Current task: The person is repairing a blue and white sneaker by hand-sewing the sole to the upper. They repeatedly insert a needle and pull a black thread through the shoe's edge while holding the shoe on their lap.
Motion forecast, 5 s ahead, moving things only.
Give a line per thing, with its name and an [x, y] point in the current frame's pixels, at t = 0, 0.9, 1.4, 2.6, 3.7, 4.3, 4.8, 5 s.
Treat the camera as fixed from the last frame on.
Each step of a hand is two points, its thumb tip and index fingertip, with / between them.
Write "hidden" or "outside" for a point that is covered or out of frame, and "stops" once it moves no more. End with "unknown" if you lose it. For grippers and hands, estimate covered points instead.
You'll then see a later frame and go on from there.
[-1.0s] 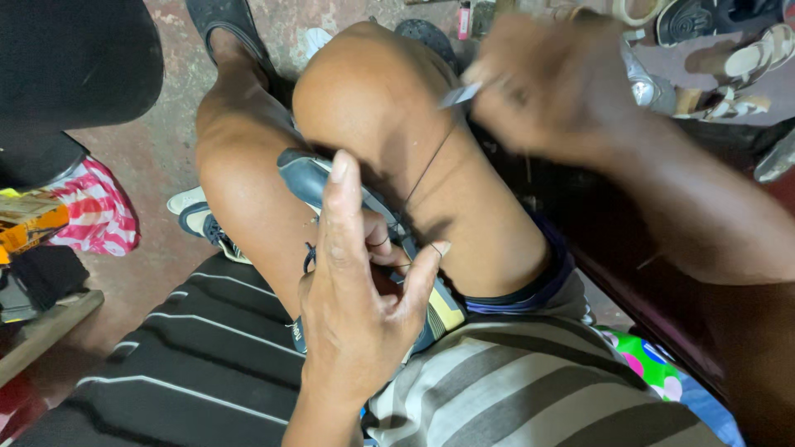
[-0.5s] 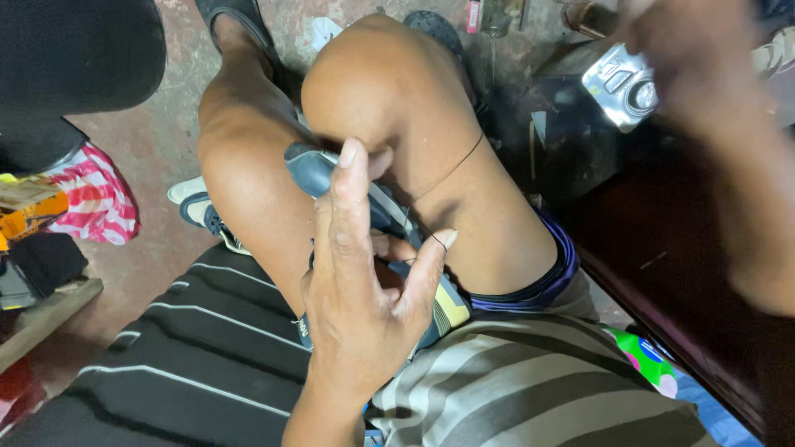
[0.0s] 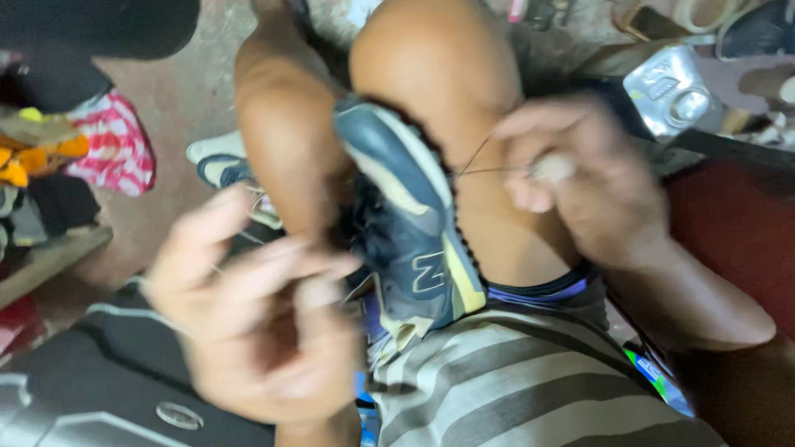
blue and white sneaker: [404, 217] [357, 255] [372, 238] [391, 223] [393, 232] [352, 256] [358, 259] [354, 263]
wooden-handled sewing awl: [542, 170] [477, 179] [488, 165] [494, 174] [490, 175] [484, 171] stops
black thread: [475, 155] [298, 304] hidden [321, 246] [313, 259] [316, 303] [294, 288] [278, 243]
left hand: [313, 259]/[265, 225] [277, 336]/[304, 343] [306, 339]/[303, 369] [330, 306]/[338, 333] [366, 284]/[368, 314] [340, 295]/[294, 270] [324, 332]/[265, 287] [342, 297]/[318, 265]
right hand: [539, 152]/[508, 115] [431, 221]/[448, 137] [422, 207]/[439, 124] [430, 224]/[435, 141] [426, 222]/[433, 140] [427, 213]/[442, 138] [424, 207]/[442, 146] [422, 212]/[438, 145]

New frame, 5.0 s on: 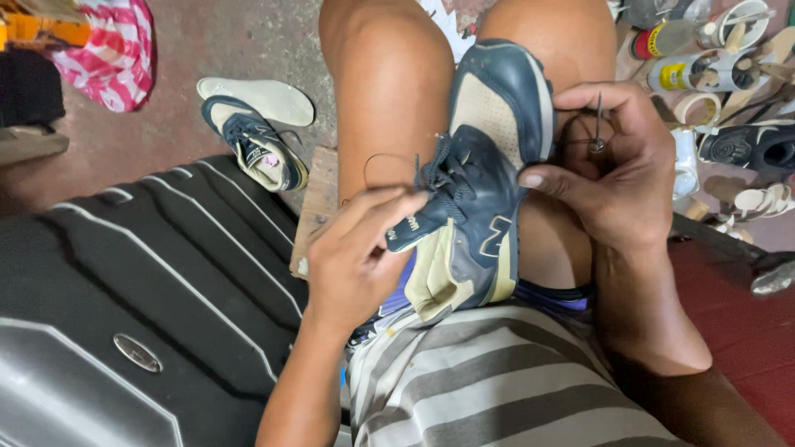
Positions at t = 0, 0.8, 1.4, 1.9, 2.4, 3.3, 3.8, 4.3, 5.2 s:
blue and white sneaker: [478, 186] [480, 183] [487, 187] [481, 185] [477, 189] [473, 188] [440, 206] [446, 210] [472, 185]
wooden-handled sewing awl: [598, 143] [598, 146] [607, 147] [604, 150] [588, 161] [573, 164] [589, 194] [589, 166] [573, 142]
black thread: [379, 158] [374, 205] [370, 238] [372, 246] [361, 236] [363, 250] [530, 142] [582, 112] [584, 90]
left hand: [418, 234]/[418, 189] [313, 286]/[300, 277] [424, 251]/[414, 258] [345, 271]/[320, 265] [457, 247]/[443, 234] [437, 281]/[441, 238] [447, 239]/[444, 220] [437, 246]/[436, 208] [441, 246]/[453, 226]
right hand: [519, 172]/[563, 111] [522, 172]/[567, 107] [525, 175]/[572, 113] [523, 176]/[574, 113] [508, 182]/[554, 116] [507, 181]/[550, 115] [543, 230]/[572, 115] [570, 178]/[577, 168] [525, 122]/[541, 135]

